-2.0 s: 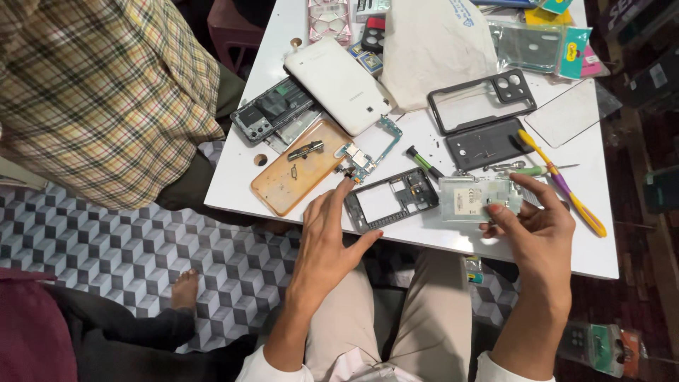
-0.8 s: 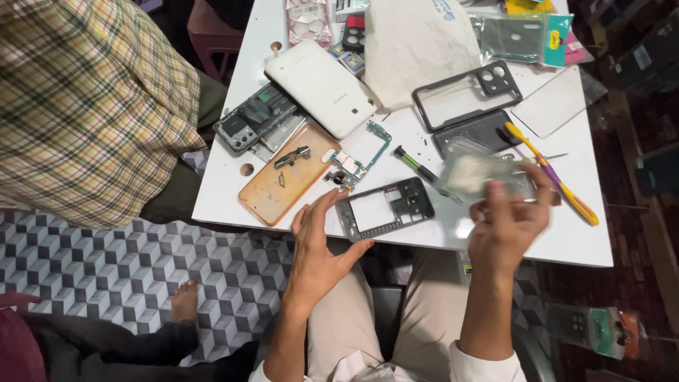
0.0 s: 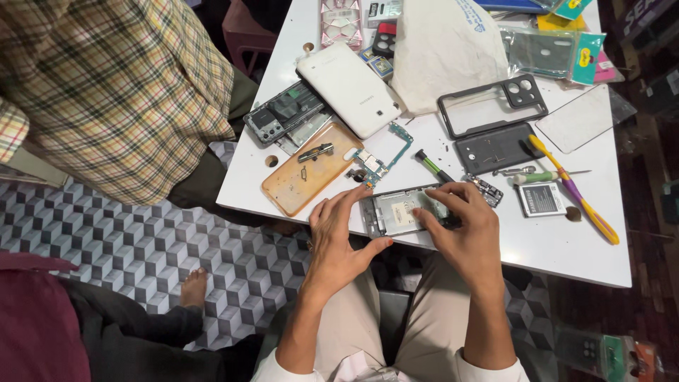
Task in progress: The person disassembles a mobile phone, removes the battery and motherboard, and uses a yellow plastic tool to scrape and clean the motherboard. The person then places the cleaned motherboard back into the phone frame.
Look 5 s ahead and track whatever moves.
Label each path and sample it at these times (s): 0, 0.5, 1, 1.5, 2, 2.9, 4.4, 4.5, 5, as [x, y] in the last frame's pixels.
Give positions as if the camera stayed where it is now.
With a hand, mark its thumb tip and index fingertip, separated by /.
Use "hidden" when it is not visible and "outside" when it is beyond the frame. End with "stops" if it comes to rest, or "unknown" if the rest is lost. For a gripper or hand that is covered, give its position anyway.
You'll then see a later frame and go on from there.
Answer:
silver metal shield plate: [407, 210] [404, 209] [406, 205] [391, 188] [420, 205] [441, 197] [308, 196] [307, 197] [314, 183]
black phone midframe: [406, 210] [404, 209] [406, 209] [410, 184] [446, 199] [465, 203] [400, 198] [401, 197] [423, 214]
left hand: [390, 242]/[361, 186] [391, 242]/[363, 186] [389, 228]/[378, 207] [356, 187]/[370, 203] [410, 213]/[408, 199] [442, 255]/[428, 222] [282, 184]/[326, 179] [271, 190]/[325, 182] [304, 171]/[324, 179]
right hand: [416, 213]/[429, 189] [406, 214]/[417, 197] [475, 191]/[478, 173] [474, 196]/[479, 177] [445, 216]/[471, 167] [453, 218]/[470, 167] [422, 217]/[440, 191] [422, 216]/[436, 194] [366, 177]/[381, 145]

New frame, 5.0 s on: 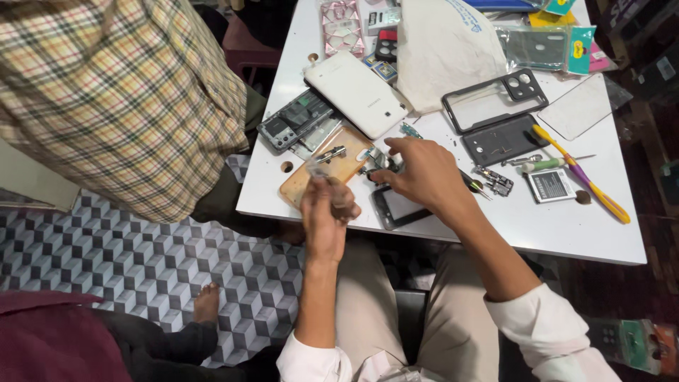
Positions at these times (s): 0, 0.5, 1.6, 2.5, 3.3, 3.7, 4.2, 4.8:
silver metal shield plate: [327, 187] [323, 202] [400, 212] [406, 219] [388, 171] [385, 170] [379, 174] [361, 149]
teal phone motherboard: [378, 160] [407, 162] [400, 184] [408, 200] [416, 172] [417, 178] [431, 167] [459, 157]
left hand: [317, 175]/[335, 182] [317, 178]/[329, 204] [406, 218]/[388, 176] [409, 224]/[397, 178] [390, 165]/[374, 141] [390, 163]/[374, 143] [383, 171]/[362, 137] [355, 158]/[336, 156]
right hand: [377, 177]/[389, 146] [423, 163]/[387, 148] [423, 230]/[432, 213] [420, 233]/[433, 221] [437, 190]/[434, 177] [437, 188]/[430, 174] [452, 178]/[450, 164] [466, 180]/[485, 145]

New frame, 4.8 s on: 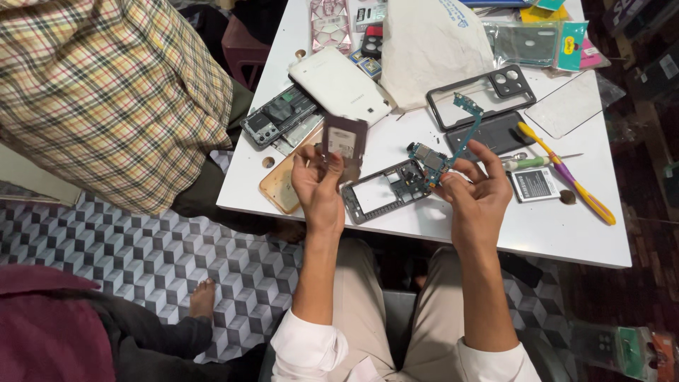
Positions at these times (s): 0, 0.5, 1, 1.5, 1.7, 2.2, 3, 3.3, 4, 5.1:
silver metal shield plate: [344, 145] [339, 150] [375, 154] stops
black phone midframe: [386, 192] [386, 192] [386, 192] [412, 201] [412, 197] [409, 201] stops
teal phone motherboard: [440, 154] [450, 160] [445, 172] [431, 181] [465, 176] [415, 172] [406, 204] [406, 205] [461, 175] [422, 205]
left hand: [337, 154]/[319, 152] [350, 153]/[328, 127] [371, 145]/[357, 125] [384, 229]/[365, 161] [386, 225]/[364, 160] [387, 188]/[384, 161] [377, 215]/[369, 185] [376, 216]/[365, 186] [433, 173]/[420, 123] [381, 226]/[372, 186]
right hand: [448, 177]/[469, 143] [478, 166]/[485, 150] [472, 166]/[492, 152] [461, 167]/[469, 158] [495, 167]/[504, 159] [420, 148]/[419, 130] [446, 200]/[461, 173] [446, 202]/[460, 177] [471, 175]/[492, 164] [456, 218]/[441, 201]

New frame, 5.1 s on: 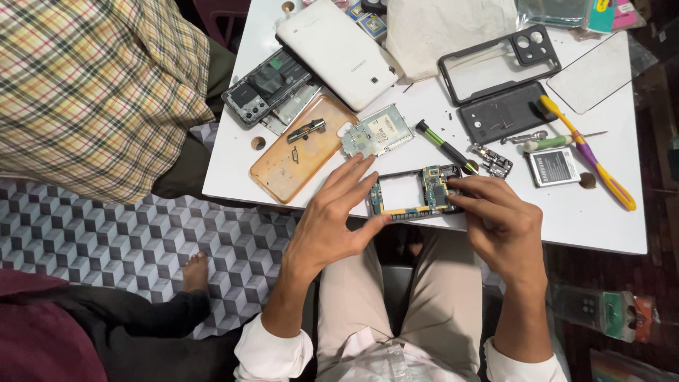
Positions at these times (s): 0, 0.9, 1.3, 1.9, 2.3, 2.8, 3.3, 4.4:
left hand: [384, 219]/[374, 175] [389, 231]/[374, 182] [394, 229]/[378, 186] [393, 225]/[376, 196] [393, 225]/[382, 213] [391, 223]/[384, 213] [399, 227]/[387, 214] [423, 225]/[415, 198]
right hand: [468, 209]/[452, 192] [465, 217]/[453, 203] [471, 230]/[450, 213] [435, 230]/[435, 209] [429, 238]/[437, 210] [440, 228]/[464, 186] [436, 225]/[499, 160] [482, 217]/[497, 181]

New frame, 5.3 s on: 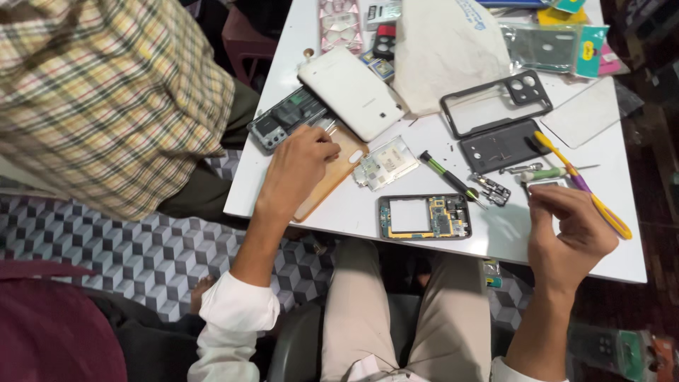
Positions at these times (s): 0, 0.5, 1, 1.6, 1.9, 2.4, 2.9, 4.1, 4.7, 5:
teal phone motherboard: [436, 220] [436, 220] [441, 222] [437, 216] [437, 216] [436, 221] [365, 213] [421, 175] [392, 165] [390, 164]
yellow and purple toothbrush: [581, 185] [581, 185] [581, 185] [581, 185] [581, 185] [581, 185] [581, 185] [509, 172] [396, 216] [398, 223]
left hand: [333, 154]/[338, 149] [372, 189]/[374, 179] [410, 237]/[406, 225] [391, 222]/[396, 198] [389, 246]/[379, 195] [388, 238]/[372, 212] [325, 201]/[320, 193] [346, 195]/[400, 152] [303, 165]/[376, 145] [298, 171]/[363, 152]
right hand: [534, 194]/[535, 191] [521, 203]/[522, 188] [458, 235]/[467, 199] [460, 243]/[473, 202] [457, 243]/[472, 203] [434, 253]/[458, 177] [584, 190]/[601, 170] [449, 179]/[463, 170] [408, 234]/[392, 208] [420, 243]/[394, 213]

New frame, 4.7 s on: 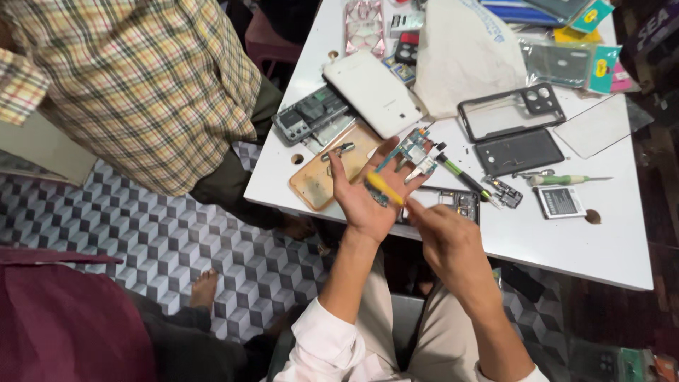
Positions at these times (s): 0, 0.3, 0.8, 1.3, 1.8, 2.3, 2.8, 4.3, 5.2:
teal phone motherboard: [411, 159] [408, 158] [383, 148] [356, 173] [348, 167] [326, 151] [344, 139] [386, 141] [383, 142]
yellow and purple toothbrush: [411, 208] [411, 215] [411, 187] [386, 236] [342, 216] [349, 224] [355, 201] [432, 152] [422, 191]
left hand: [326, 154]/[396, 139] [319, 159]/[383, 145] [304, 167]/[362, 145] [276, 208]/[331, 171] [251, 206]/[329, 170] [245, 188]/[311, 142] [301, 151]/[325, 130] [376, 196]/[380, 122] [368, 202]/[371, 128]
right hand: [421, 226]/[409, 199] [432, 235]/[410, 204] [428, 201]/[413, 179] [406, 256]/[381, 226] [368, 239]/[349, 213] [370, 230]/[343, 208] [370, 216]/[349, 191] [449, 169]/[435, 157] [441, 208]/[425, 178]

